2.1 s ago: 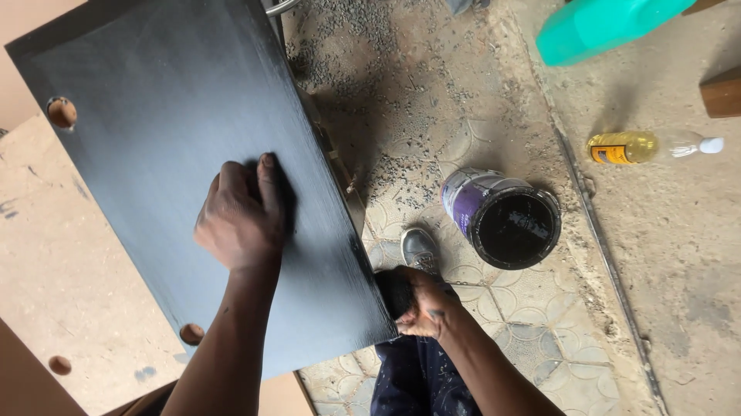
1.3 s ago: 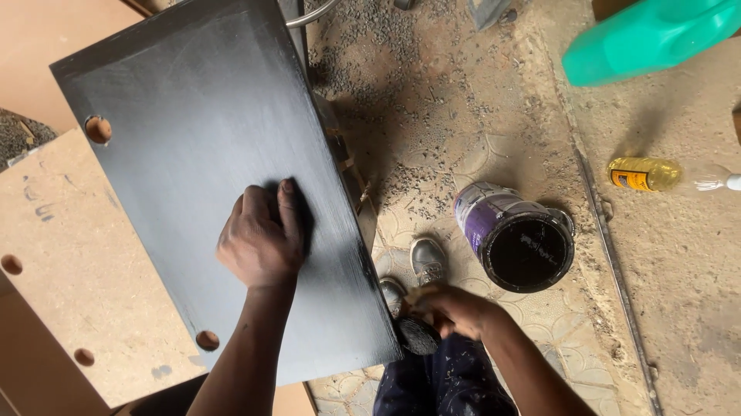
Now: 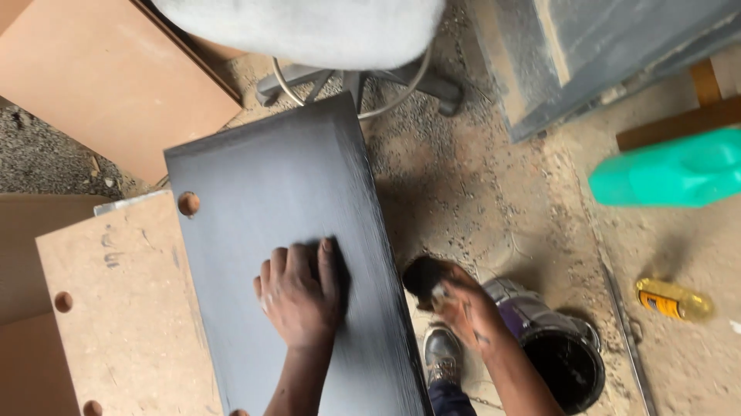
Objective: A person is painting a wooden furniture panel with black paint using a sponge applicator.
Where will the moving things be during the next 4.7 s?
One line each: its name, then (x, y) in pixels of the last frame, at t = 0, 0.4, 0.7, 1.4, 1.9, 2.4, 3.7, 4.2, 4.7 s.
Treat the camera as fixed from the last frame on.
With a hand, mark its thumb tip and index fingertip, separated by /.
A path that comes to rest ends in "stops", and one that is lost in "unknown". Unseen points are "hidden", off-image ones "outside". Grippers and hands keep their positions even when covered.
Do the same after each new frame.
black sponge applicator: (425, 281) (375, 122) (382, 157) (450, 390) (493, 356) (396, 123) (380, 338) outside (555, 394)
left hand: (327, 241)/(315, 256) (326, 250)/(307, 268) (334, 245)/(314, 267) (344, 226)/(319, 249) (341, 226)/(327, 242) (330, 229)/(314, 242) (374, 274)/(365, 285) outside outside
right hand: (446, 283)/(430, 262) (385, 105)/(371, 112) (367, 133)/(362, 150) (431, 365)/(424, 367) (507, 339)/(487, 348) (395, 119)/(412, 111) (389, 359)/(377, 328) outside (553, 401)/(555, 384)

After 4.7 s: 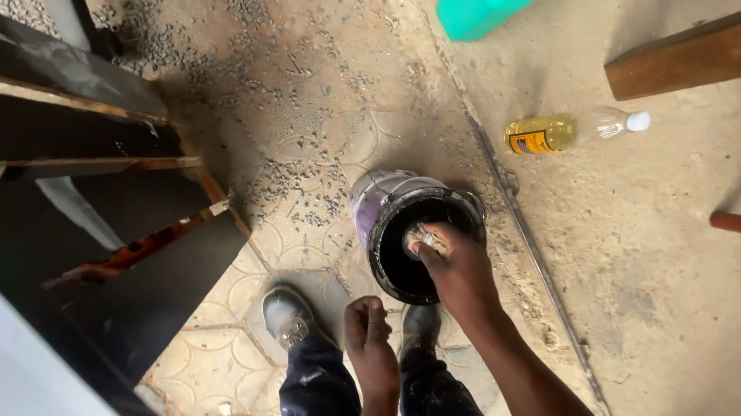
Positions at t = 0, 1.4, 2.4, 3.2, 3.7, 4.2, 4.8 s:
black sponge applicator: (421, 240) (413, 246) (431, 255) (431, 276) (446, 252) (450, 277) (428, 289)
left hand: (374, 307)/(382, 305) (379, 268)/(419, 278) (387, 263)/(420, 278) (390, 264)/(426, 279) (393, 267)/(424, 279) (399, 268)/(428, 281) (404, 273)/(424, 282)
right hand: (417, 249)/(424, 229) (422, 240)/(416, 233) (445, 255)/(428, 239) (440, 253)/(421, 260) (450, 240)/(447, 236) (465, 253)/(448, 260) (440, 266)/(428, 267)

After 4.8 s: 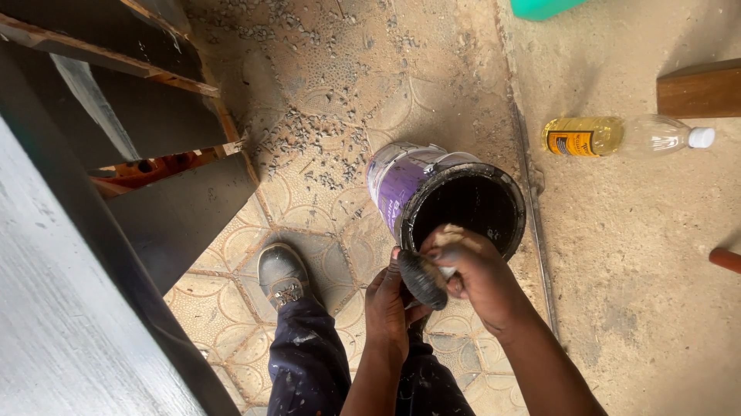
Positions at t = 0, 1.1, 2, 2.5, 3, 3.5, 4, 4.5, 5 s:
black sponge applicator: (426, 276) (335, 275) (236, 123) outside outside outside (223, 97) outside hidden
left hand: (397, 257)/(417, 269) (223, 328)/(232, 366) unknown
right hand: (443, 253)/(428, 252) (353, 294)/(334, 246) (256, 167)/(247, 111) outside outside outside (217, 66)/(236, 66) outside unknown

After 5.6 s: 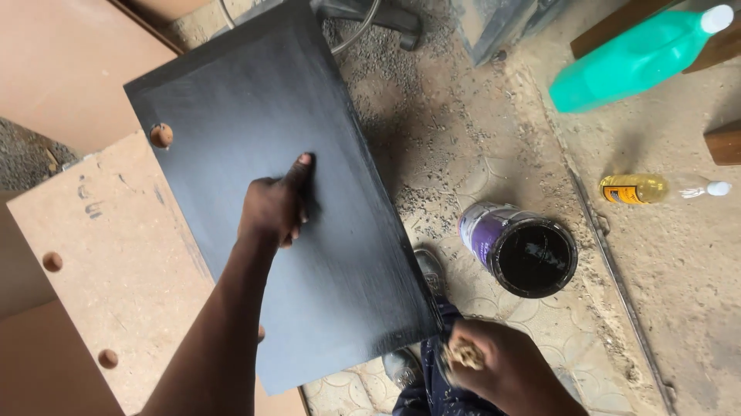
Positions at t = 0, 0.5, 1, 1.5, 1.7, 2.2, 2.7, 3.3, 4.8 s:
black sponge applicator: (455, 357) (403, 146) (310, 89) (383, 215) (419, 275) (451, 339) (373, 396) (374, 351) (466, 320)
black painted wooden panel: (281, 196) (281, 196) (281, 196) (281, 196) (281, 196) (281, 196) (271, 216) (255, 185) (262, 221)
left hand: (305, 152)/(298, 213) (308, 201)/(313, 255) (308, 229)/(309, 271) (298, 183)/(295, 258) (305, 187)/(308, 251) (294, 249)/(295, 269) (253, 328)/(255, 334) (255, 301)/(273, 305) (404, 331)/(381, 309)
right hand: (452, 367)/(456, 355) (420, 134)/(396, 132) (311, 64)/(308, 87) (383, 184)/(372, 194) (406, 251)/(398, 254) (437, 316)/(430, 314) (385, 374)/(374, 376) (392, 335)/(379, 318) (481, 284)/(457, 282)

